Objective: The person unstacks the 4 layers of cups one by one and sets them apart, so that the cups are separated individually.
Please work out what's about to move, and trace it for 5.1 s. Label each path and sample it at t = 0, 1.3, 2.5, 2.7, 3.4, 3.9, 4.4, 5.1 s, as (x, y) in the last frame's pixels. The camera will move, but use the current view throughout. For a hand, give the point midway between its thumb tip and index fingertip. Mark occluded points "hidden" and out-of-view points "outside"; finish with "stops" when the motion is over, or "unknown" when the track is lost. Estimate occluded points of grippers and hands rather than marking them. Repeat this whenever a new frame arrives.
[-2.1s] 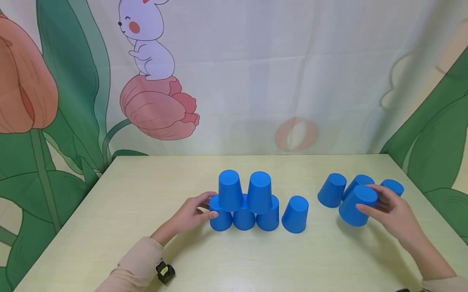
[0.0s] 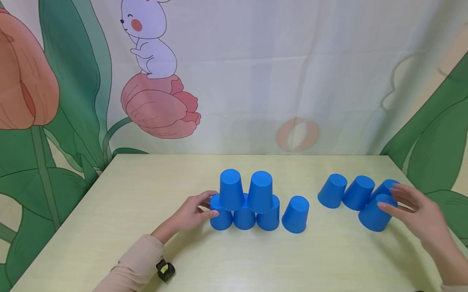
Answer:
blue plastic cup: (260, 192) (260, 192) (260, 192) (260, 192) (260, 192) (259, 192) (267, 192) (293, 193)
right hand: (374, 189) (336, 178) (289, 175) (282, 175) (261, 177) (257, 179) (266, 179) (291, 177)

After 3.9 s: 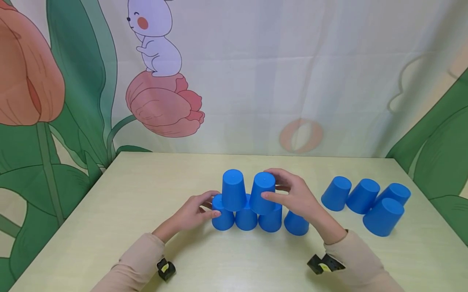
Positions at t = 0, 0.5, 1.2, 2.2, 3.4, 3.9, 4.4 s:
blue plastic cup: (263, 193) (271, 193) (298, 194) (338, 205) (358, 214) stops
right hand: (261, 179) (269, 180) (295, 179) (336, 187) (352, 198) (352, 196) (353, 190)

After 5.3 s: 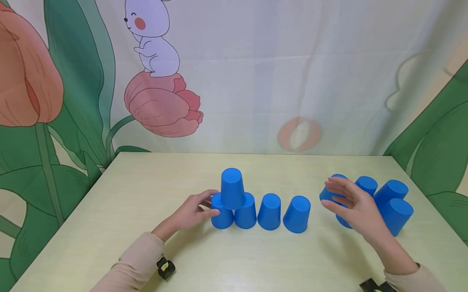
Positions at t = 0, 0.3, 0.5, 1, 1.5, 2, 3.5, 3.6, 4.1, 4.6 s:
blue plastic cup: (233, 189) (233, 189) (233, 189) (233, 189) (233, 189) (232, 189) (248, 191) (251, 192) (272, 194) (294, 196)
right hand: (318, 185) (301, 183) (292, 181) (270, 183) (249, 180) (234, 177) (249, 178) (252, 178) (272, 181) (294, 182)

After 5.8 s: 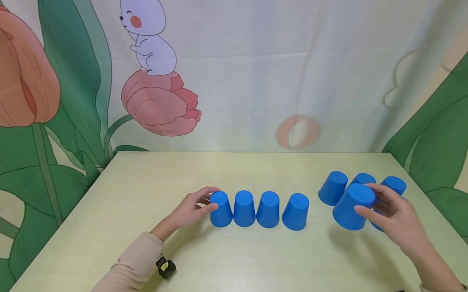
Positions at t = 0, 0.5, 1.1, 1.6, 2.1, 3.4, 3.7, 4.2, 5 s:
blue plastic cup: (353, 207) (371, 216) (380, 224) (377, 223) (378, 222) (374, 222) stops
right hand: (350, 192) (366, 199) (374, 207) (372, 206) (378, 207) (351, 196) (332, 196) (305, 198) (292, 197)

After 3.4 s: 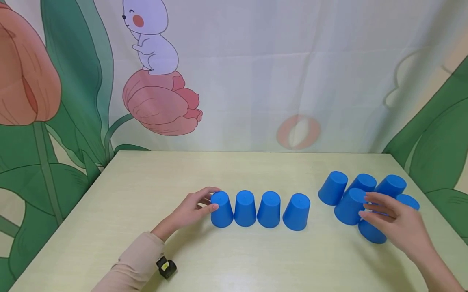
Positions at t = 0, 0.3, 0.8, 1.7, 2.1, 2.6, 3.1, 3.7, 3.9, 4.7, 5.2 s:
blue plastic cup: (296, 212) (296, 212) (296, 212) (296, 210) (308, 209) (313, 199) (308, 192) stops
right hand: (352, 197) (333, 197) (305, 198) (293, 198) (305, 194) (311, 184) (306, 179) (310, 180) (311, 183) (293, 193) (275, 197)

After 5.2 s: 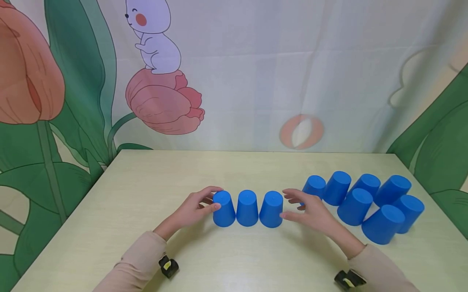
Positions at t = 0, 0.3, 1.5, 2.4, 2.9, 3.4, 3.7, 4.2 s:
blue plastic cup: (271, 209) (271, 210) (291, 210) (323, 213) (330, 215) stops
right hand: (278, 197) (269, 199) (288, 199) (318, 201) (324, 203) (330, 195) (330, 190) (300, 191)

